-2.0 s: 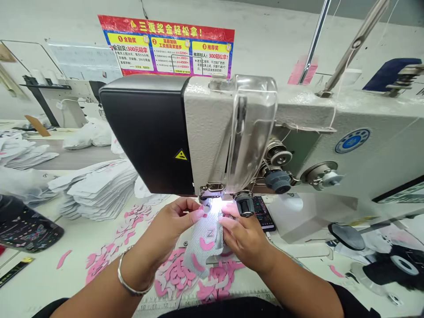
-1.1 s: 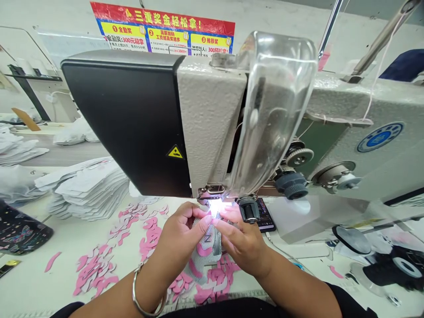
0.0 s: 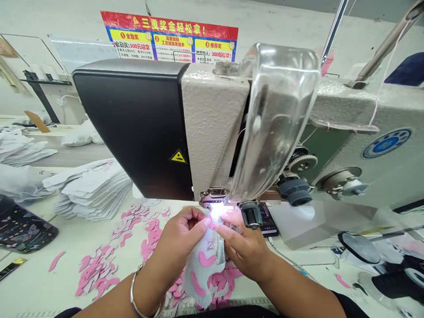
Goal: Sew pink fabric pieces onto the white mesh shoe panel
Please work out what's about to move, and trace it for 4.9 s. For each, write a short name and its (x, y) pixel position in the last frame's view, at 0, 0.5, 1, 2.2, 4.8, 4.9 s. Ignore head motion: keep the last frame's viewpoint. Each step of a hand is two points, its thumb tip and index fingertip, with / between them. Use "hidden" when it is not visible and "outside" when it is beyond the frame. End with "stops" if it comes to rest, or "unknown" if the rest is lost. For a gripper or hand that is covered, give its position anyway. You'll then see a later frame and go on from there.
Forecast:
white mesh shoe panel: (206, 251) (208, 254) (208, 253) (201, 250) (201, 241) (201, 241)
curved pink fabric piece: (212, 224) (214, 229) (214, 227) (212, 217) stops
left hand: (210, 218)/(206, 222) (209, 224)/(204, 229) (211, 220)/(205, 226) (218, 212)/(215, 211) (216, 212)/(211, 212) (217, 213)/(212, 212)

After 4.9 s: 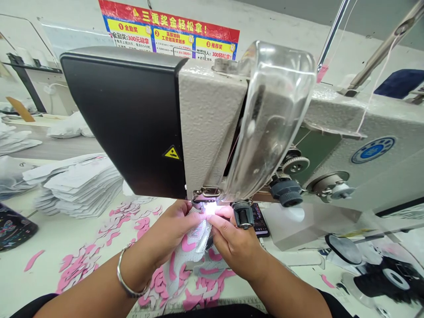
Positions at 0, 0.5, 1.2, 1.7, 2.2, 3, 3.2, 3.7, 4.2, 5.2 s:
white mesh shoe panel: (192, 241) (191, 235) (197, 227) (200, 244) (202, 240) (196, 236) (194, 236) (194, 235) (199, 237) (199, 246)
left hand: (210, 212)/(205, 212) (204, 214)/(202, 217) (194, 216)/(193, 202) (193, 225)/(199, 218) (189, 220)/(196, 216) (190, 214)/(194, 211) (190, 212)/(195, 210) (189, 212)/(194, 208) (194, 228)/(188, 232) (202, 221)/(204, 219)
right hand: (215, 230)/(205, 221) (211, 229)/(204, 219) (208, 233)/(206, 213) (210, 229)/(205, 214) (216, 223)/(210, 211) (210, 232)/(208, 216) (210, 231)/(207, 216) (209, 230)/(207, 215) (217, 215)/(212, 208) (233, 225)/(235, 223)

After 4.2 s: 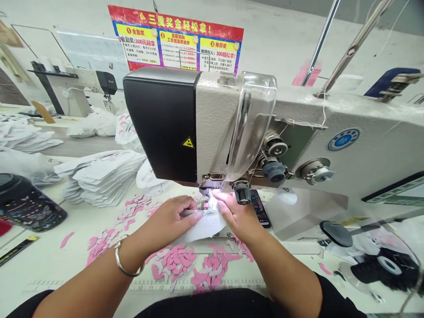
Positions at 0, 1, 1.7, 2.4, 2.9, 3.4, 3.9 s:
white mesh shoe panel: (205, 221) (205, 227) (208, 231) (209, 230) (208, 230) (202, 226) (198, 216)
curved pink fabric piece: hidden hidden (220, 214) (213, 211) (213, 210) (209, 206) (209, 201)
left hand: (201, 212)/(196, 216) (208, 206)/(209, 205) (209, 212)/(205, 217) (210, 212)/(210, 214) (211, 210)/(209, 216) (211, 205)/(203, 208) (212, 198)/(210, 205)
right hand: (221, 203)/(217, 197) (236, 216)/(238, 214) (224, 213)/(223, 207) (219, 207)/(220, 209) (218, 208)/(218, 208) (219, 211)/(213, 206) (222, 215)/(214, 208)

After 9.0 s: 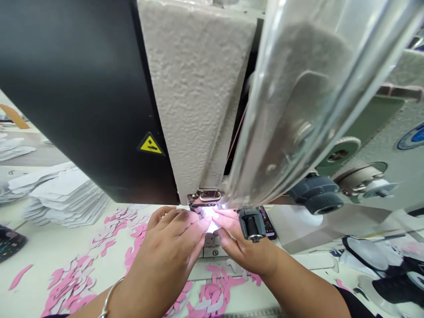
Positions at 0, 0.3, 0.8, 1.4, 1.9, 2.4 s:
white mesh shoe panel: (209, 223) (209, 222) (209, 223) (213, 230) (209, 231) (206, 223)
left hand: (199, 229)/(203, 240) (199, 229)/(206, 233) (197, 229)/(203, 229) (197, 231)/(204, 225) (195, 229)/(203, 223) (197, 226)/(199, 216)
right hand: (222, 233)/(215, 231) (220, 235)/(211, 224) (220, 245)/(207, 243) (218, 242)/(211, 229) (214, 243)/(204, 234) (214, 238)/(207, 223)

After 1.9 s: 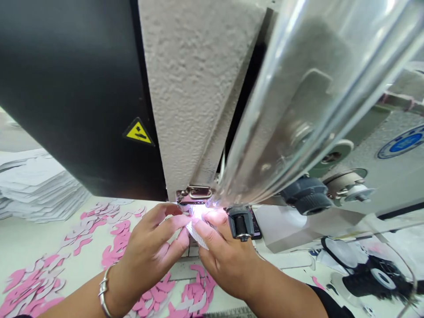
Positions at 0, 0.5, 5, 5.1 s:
white mesh shoe panel: (197, 230) (195, 221) (136, 251) (123, 254)
left hand: (182, 227)/(191, 221) (184, 224)/(188, 214) (125, 292)/(115, 278) (138, 305)/(141, 275)
right hand: (202, 242)/(191, 232) (202, 236)/(195, 221) outside/(149, 256) (173, 304)/(156, 281)

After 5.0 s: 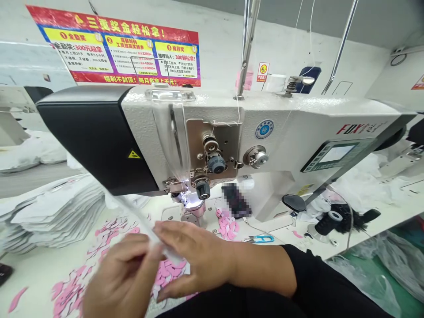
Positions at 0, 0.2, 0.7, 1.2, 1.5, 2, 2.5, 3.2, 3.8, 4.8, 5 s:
white mesh shoe panel: (147, 228) (139, 229) (215, 226) (216, 218) (220, 215) (220, 212) (220, 212) (196, 211) (190, 213) stops
curved pink fabric piece: hidden hidden hidden hidden hidden hidden (153, 256) (172, 208) (180, 214) stops
left hand: (146, 251)/(137, 247) (155, 252)/(153, 240) (172, 221)/(171, 224) (170, 213)/(169, 215) (137, 246)/(136, 252) (136, 249)/(140, 250) (149, 267)/(149, 267) (173, 206)/(170, 210) (181, 210)/(175, 216) (183, 209)/(176, 206) (184, 209)/(180, 209)
right hand: (158, 300)/(155, 227) (176, 248)/(164, 244) (232, 201)/(232, 199) (234, 190)/(231, 197) (236, 216)/(239, 222) (230, 232)/(232, 239) (229, 232)/(233, 239) (193, 220)/(186, 212) (192, 218)/(185, 214) (195, 223)/(183, 224) (197, 220)/(184, 223)

